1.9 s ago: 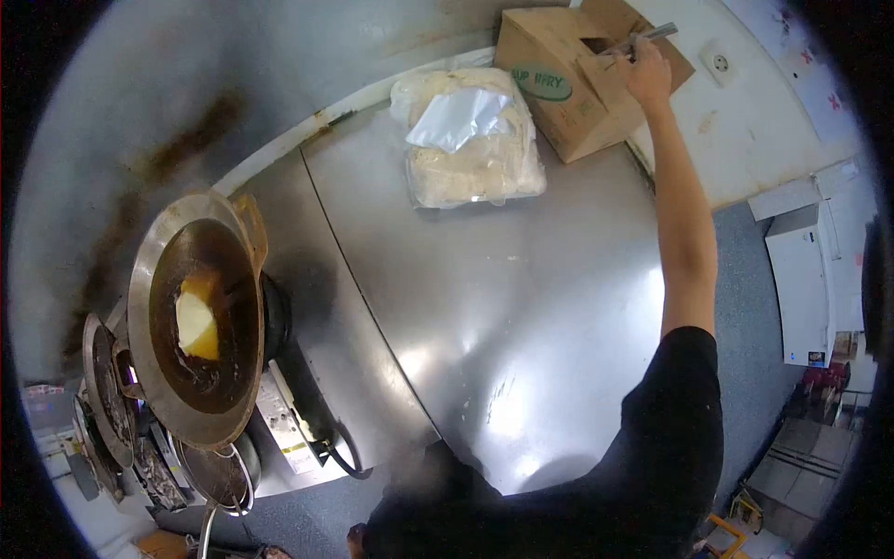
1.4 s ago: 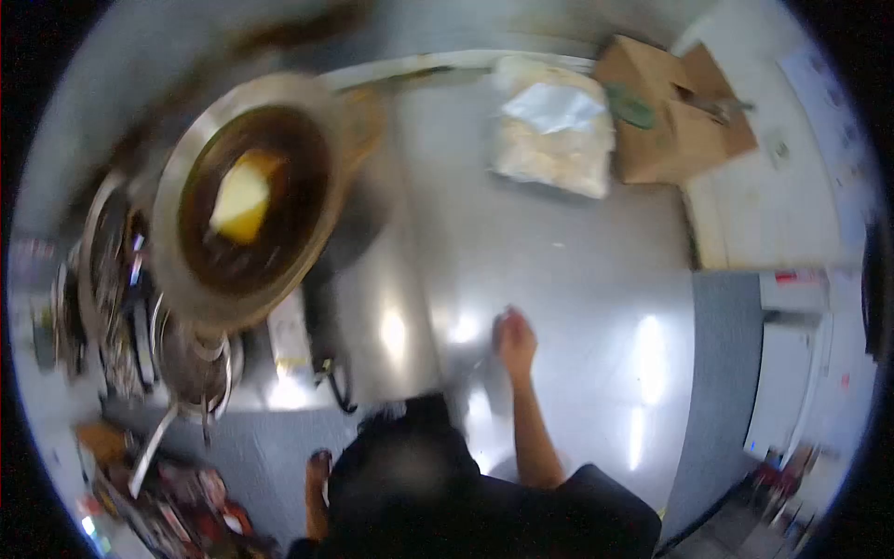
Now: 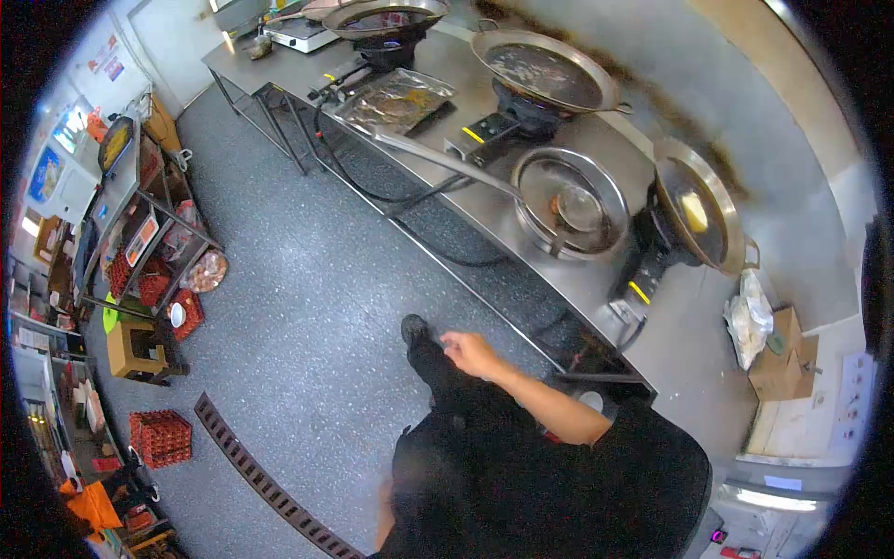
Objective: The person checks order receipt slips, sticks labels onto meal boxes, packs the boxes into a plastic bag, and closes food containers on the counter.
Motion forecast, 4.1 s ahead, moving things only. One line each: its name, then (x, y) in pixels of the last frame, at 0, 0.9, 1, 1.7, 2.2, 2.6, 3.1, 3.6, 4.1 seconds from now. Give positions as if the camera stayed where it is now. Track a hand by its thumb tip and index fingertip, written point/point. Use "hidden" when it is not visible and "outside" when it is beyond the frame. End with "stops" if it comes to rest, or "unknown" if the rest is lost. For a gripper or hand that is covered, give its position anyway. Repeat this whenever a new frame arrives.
left hand: (397, 476)/(397, 477) (299, 288)/(303, 293) (291, 294)/(296, 300) (236, 218)/(240, 224) (229, 216)/(230, 224) (218, 138)/(221, 143) (183, 123)/(194, 125) (131, 233)/(133, 244) (102, 317)/(104, 326)
right hand: (439, 348)/(447, 350) (409, 209)/(414, 212) (409, 210)/(414, 214) (330, 214)/(336, 219) (327, 212)/(330, 211) (241, 113)/(244, 118) (206, 134)/(208, 132) (223, 192)/(228, 193) (139, 275)/(143, 276)

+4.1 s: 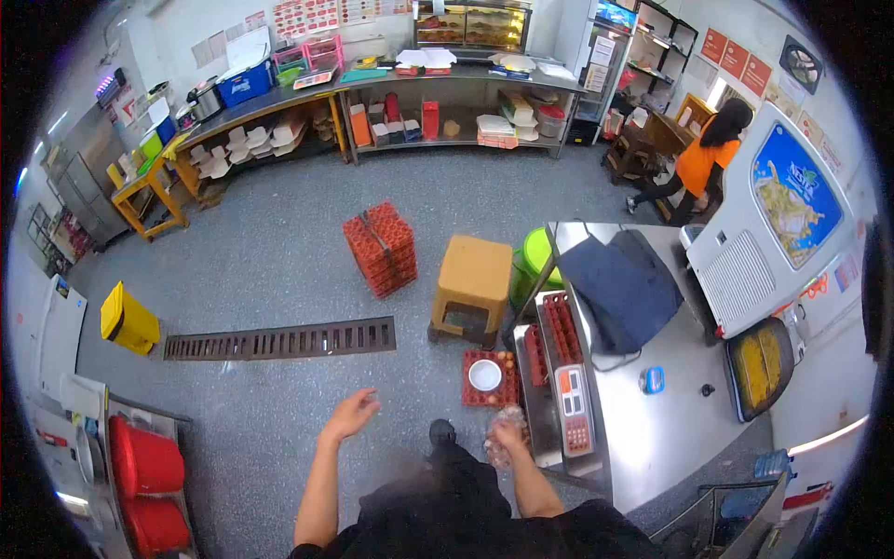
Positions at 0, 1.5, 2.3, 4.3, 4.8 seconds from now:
left hand: (377, 407)/(375, 393) (242, 257)/(241, 260) (276, 148)/(276, 153) unknown
right hand: (493, 425)/(490, 430) (347, 241)/(350, 246) (333, 180)/(335, 185) unknown

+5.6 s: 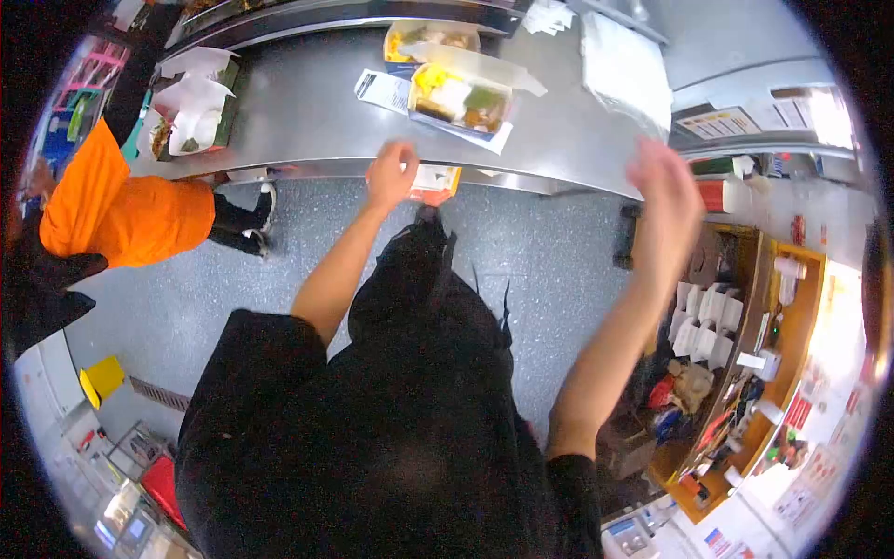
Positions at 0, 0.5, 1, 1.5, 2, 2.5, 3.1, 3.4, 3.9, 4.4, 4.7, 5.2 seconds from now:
orange and blue Mang Katsu meal box: (461, 99) (469, 116) (532, 122) (532, 128) (527, 123) (527, 123) (525, 122) (527, 121) (529, 119) (524, 124) (518, 121) (514, 109)
order receipt with QR code: (405, 98) (406, 101) (440, 126) (420, 128) (419, 120) (419, 119) (381, 93) stops
left hand: (411, 161)/(409, 158) (418, 126)/(407, 113) (432, 109)/(418, 114) (397, 102)/(348, 81) (389, 102)/(359, 80) (387, 102)/(355, 83) (373, 80)/(352, 63) (494, 155)/(486, 127) (500, 110)/(496, 107) (480, 123)/(476, 140) (496, 116)/(479, 126) (486, 103)/(480, 117)
right hand: (649, 171)/(645, 159) (547, 96)/(551, 97) (610, 132)/(610, 135) (588, 141)/(584, 134) (591, 188)/(582, 197) (612, 184)/(595, 183) (595, 111)/(576, 77) (582, 129)/(577, 111) (562, 101)/(571, 81) (559, 97)/(557, 93) (555, 93)/(549, 90) (551, 97)/(552, 111)

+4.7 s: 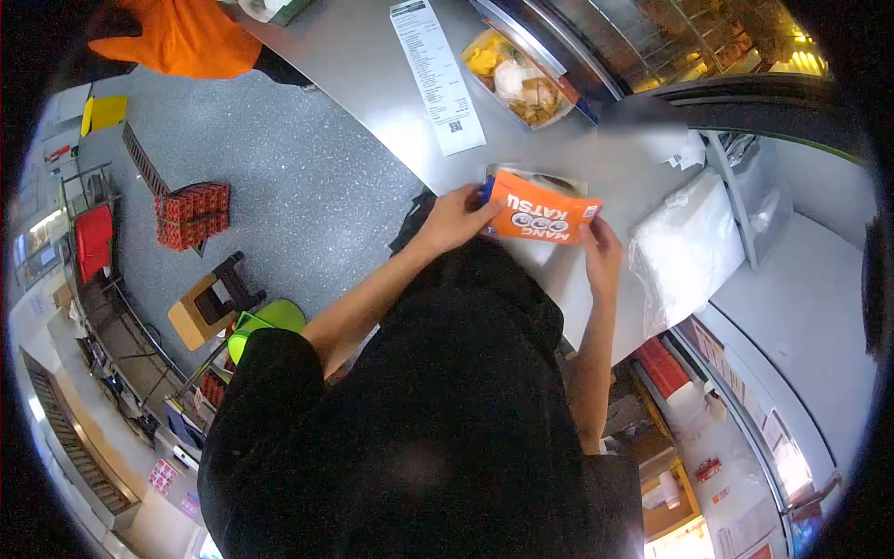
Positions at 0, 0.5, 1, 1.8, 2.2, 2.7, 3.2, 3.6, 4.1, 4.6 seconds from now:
orange and blue Mang Katsu meal box: (542, 207) (550, 192) (542, 231) (563, 238) (609, 278) (617, 292) stops
orange and blue Mang Katsu meal box: (518, 78) (518, 78) (518, 78) (518, 78) (523, 97) (519, 232) (510, 234) (522, 230) stops
left hand: (498, 205)/(485, 193) (511, 178)/(501, 181) (542, 201)/(551, 185) (576, 152)/(577, 113) (584, 179)/(573, 167) (454, 207)/(454, 200) (470, 224)/(464, 203) (475, 200)/(469, 203) (511, 193)/(519, 174) (521, 190)/(524, 182)
right hand: (586, 226)/(589, 214) (581, 223)/(575, 230) (577, 241)/(589, 231) (599, 250)/(615, 250) (635, 294)/(643, 303) (564, 267)/(583, 264) (544, 275)/(543, 265) (546, 262)/(543, 259) (547, 231)/(560, 223) (561, 227)/(573, 225)

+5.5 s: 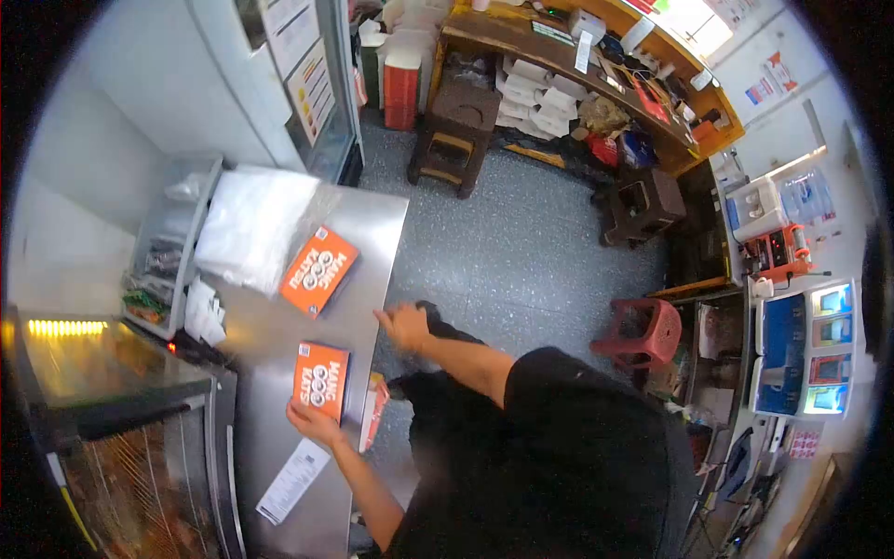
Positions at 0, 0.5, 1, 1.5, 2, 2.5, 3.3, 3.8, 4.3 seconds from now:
left hand: (294, 403)/(292, 399) (346, 376)/(338, 381) (506, 178)/(498, 172) (533, 110)/(527, 108) (577, 61)/(571, 62) (583, 65)/(581, 67) (590, 50)/(589, 53) stops
right hand: (377, 316)/(394, 318) (526, 269)/(529, 277) (607, 268)/(607, 277) (601, 186)/(599, 194) (605, 90)/(602, 93) (593, 67)/(589, 68) (601, 58)/(598, 55) stops

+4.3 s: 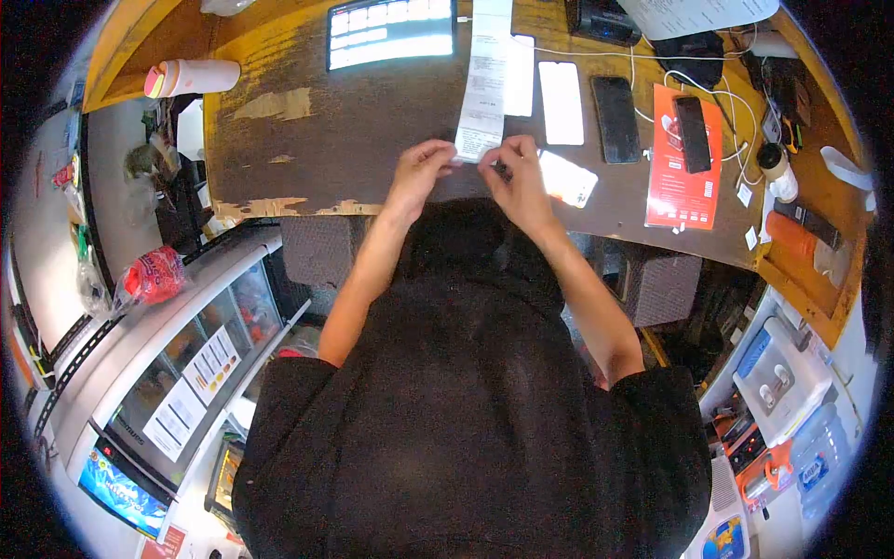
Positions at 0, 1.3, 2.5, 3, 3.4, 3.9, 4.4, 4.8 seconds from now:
small white label slip: (469, 159) (461, 172) (483, 131) (467, 129) (465, 125) (466, 125) (461, 124) (462, 108)
wide order receipt with bold print: (693, 15) (693, 15) (693, 15) outside (701, 12) (702, 9) hidden hidden
left hand: (450, 149)/(458, 150) (447, 152)/(455, 154) (475, 141)/(476, 137) (460, 137)/(458, 140) (456, 132)/(455, 136) (458, 133)/(454, 141) (453, 129)/(449, 137) (452, 117)/(448, 126)
right hand: (489, 170)/(489, 162) (483, 172)/(487, 164) (519, 143)/(517, 125) (751, 25)/(740, 18) (752, 31)/(741, 24) (753, 33)/(743, 25) unknown

